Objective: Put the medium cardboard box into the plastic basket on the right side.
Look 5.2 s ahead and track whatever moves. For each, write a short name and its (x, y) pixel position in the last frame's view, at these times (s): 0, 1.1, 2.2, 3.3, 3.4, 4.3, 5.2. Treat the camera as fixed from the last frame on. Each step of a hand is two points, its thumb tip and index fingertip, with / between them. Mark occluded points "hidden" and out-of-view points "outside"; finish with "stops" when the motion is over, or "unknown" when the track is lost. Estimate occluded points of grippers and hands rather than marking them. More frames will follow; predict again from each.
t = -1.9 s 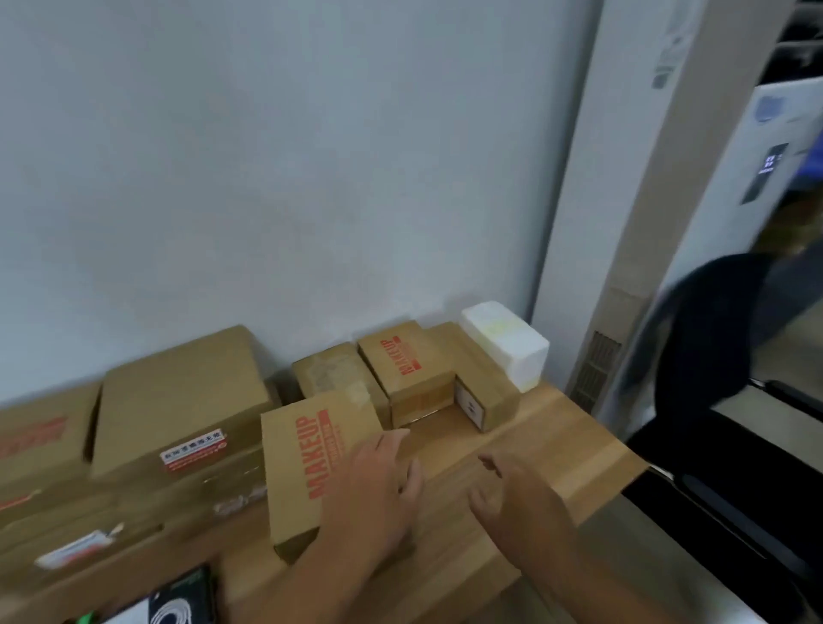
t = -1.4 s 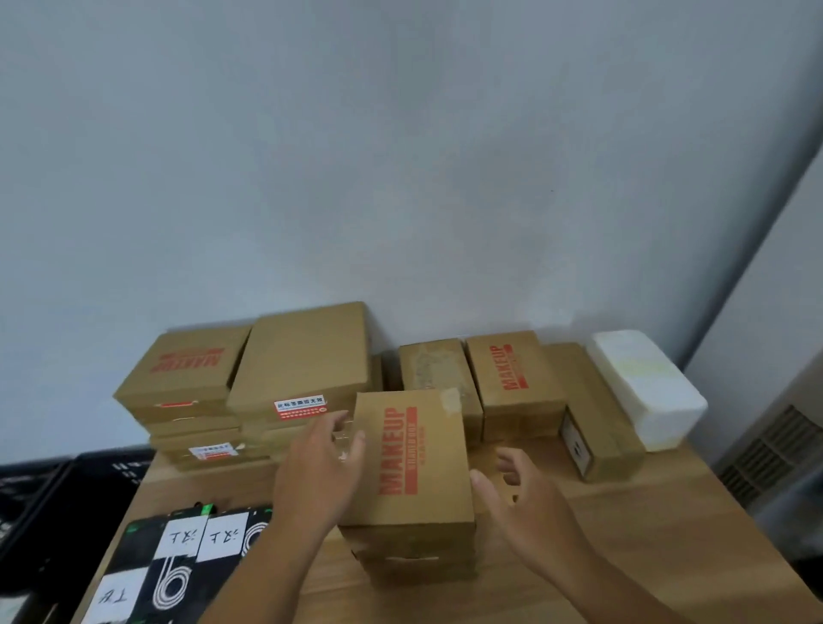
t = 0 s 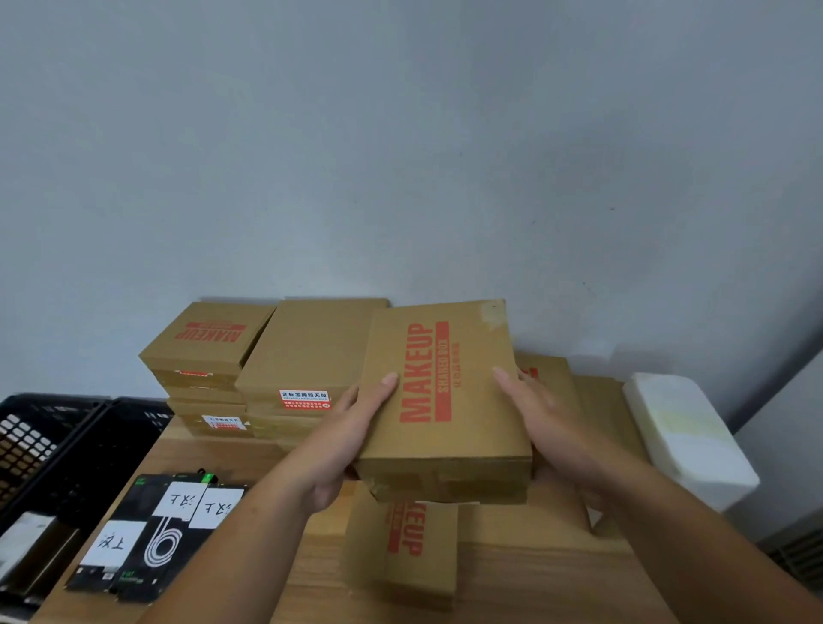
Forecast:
medium MAKEUP cardboard box: (441, 399) (478, 407) (522, 415) (345, 496) (289, 514) outside outside
left hand: (392, 376)/(405, 389) (437, 450)/(452, 431) (460, 443)/(441, 397) (241, 539)/(247, 494) (184, 567)/(195, 521) outside outside
right hand: (503, 361)/(488, 359) (538, 415)/(512, 414) (565, 448)/(573, 415) (396, 521)/(413, 458) (345, 541)/(365, 461) outside/(40, 588) outside

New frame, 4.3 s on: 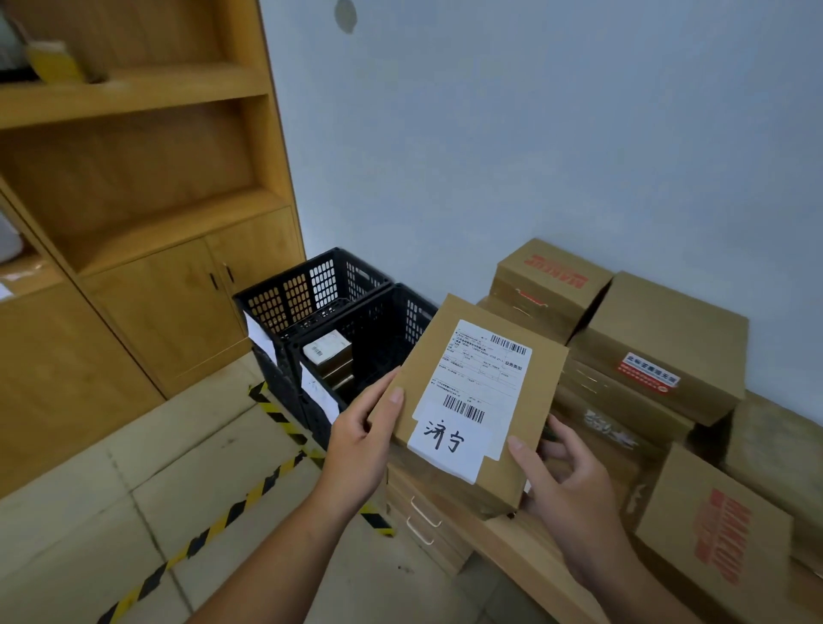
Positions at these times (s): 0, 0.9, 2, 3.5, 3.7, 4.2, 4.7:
medium MAKEUP cardboard box: (473, 401) (374, 299) (354, 281) (366, 368) (370, 367) (368, 376) (369, 387)
left hand: (397, 392)/(402, 369) (326, 286)/(334, 278) (322, 268)/(329, 262) (344, 368)/(346, 356) (348, 367)/(351, 357) (350, 382)/(349, 369) (350, 395)/(346, 388)
right hand: (511, 439)/(536, 405) (392, 318)/(417, 305) (360, 300)/(389, 293) (369, 383)/(388, 389) (370, 383)/(390, 387) (367, 396)/(389, 397) (366, 405)/(380, 411)

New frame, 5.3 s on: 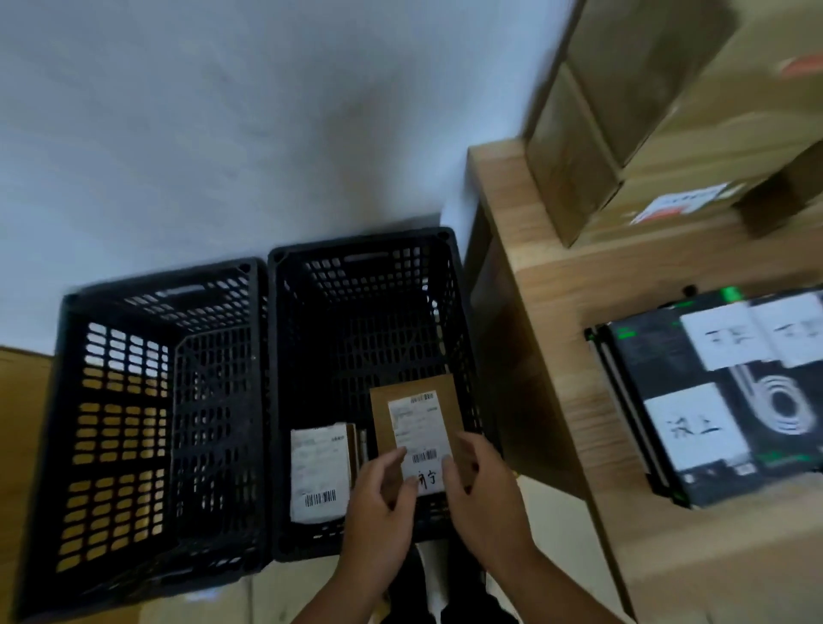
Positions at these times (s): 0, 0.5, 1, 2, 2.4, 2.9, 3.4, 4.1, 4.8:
left hand: (411, 474)/(409, 448) (623, 511)/(644, 479) outside outside outside outside outside outside outside
right hand: (447, 456)/(454, 432) (802, 557)/(818, 516) outside outside outside outside outside outside outside

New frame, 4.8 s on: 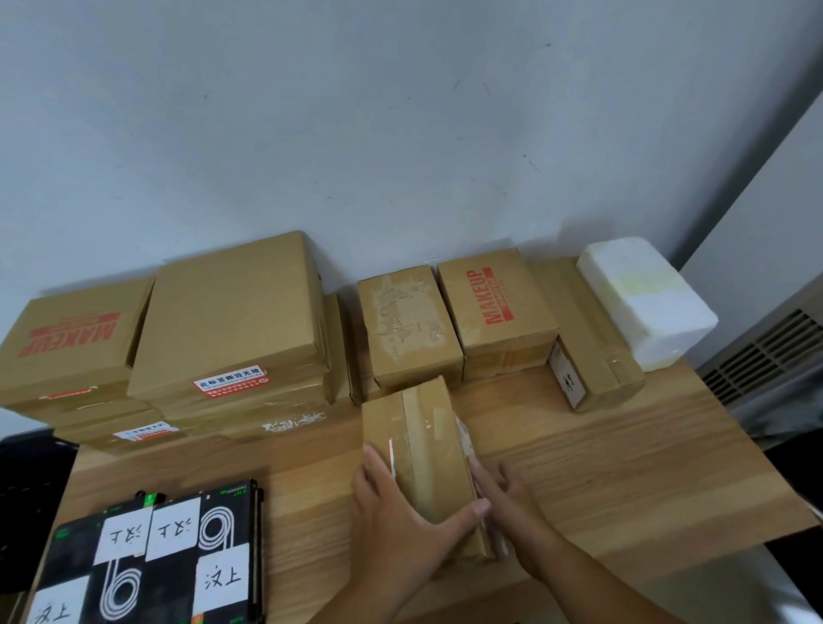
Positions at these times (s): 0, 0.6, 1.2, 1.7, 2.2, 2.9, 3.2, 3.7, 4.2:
medium MAKEUP cardboard box: (427, 470) (467, 450) (470, 453) (334, 562) outside outside outside outside outside
left hand: (485, 505)/(359, 441) (433, 479)/(391, 420) (394, 454)/(385, 420) (232, 602)/(217, 559) outside outside outside outside outside
right hand: (465, 457)/(479, 466) (522, 456)/(521, 436) (523, 464)/(520, 425) (399, 542)/(399, 479) outside outside outside outside outside

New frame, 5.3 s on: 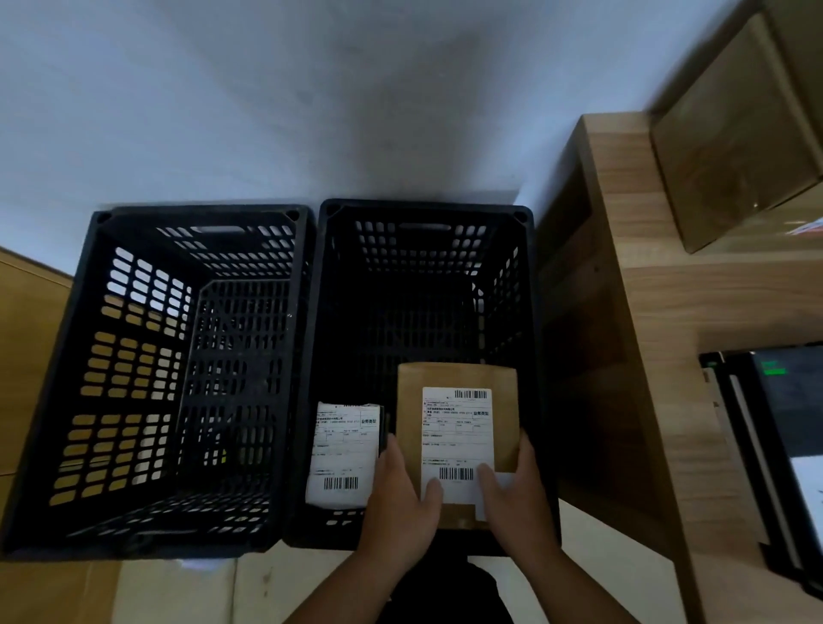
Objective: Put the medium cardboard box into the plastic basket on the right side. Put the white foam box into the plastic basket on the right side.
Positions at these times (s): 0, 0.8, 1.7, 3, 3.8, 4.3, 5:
left hand: (436, 472)/(382, 426) (591, 585)/(545, 483) unknown
right hand: (482, 465)/(512, 426) (718, 621)/(759, 547) unknown

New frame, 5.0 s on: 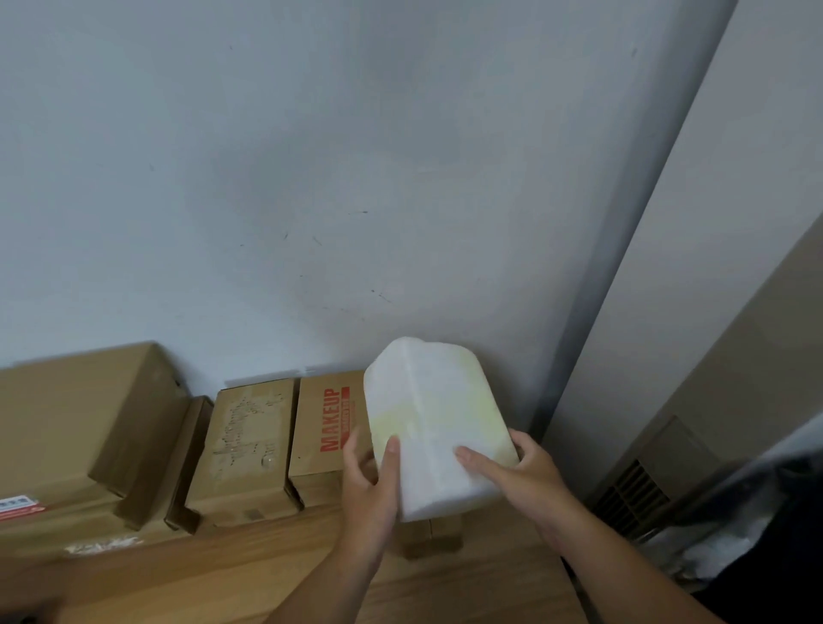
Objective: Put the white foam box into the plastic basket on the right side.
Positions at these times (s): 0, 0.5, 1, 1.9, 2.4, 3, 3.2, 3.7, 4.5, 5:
white foam box: (435, 425) (432, 421) (444, 414) (272, 518) outside outside outside outside outside outside
left hand: (390, 434)/(375, 427) (395, 439)/(408, 431) (410, 453)/(394, 422) (198, 604)/(201, 558) outside outside outside outside outside outside
right hand: (460, 454)/(484, 428) (501, 422)/(476, 425) (482, 432)/(477, 427) (294, 547)/(304, 522) outside outside outside outside outside outside

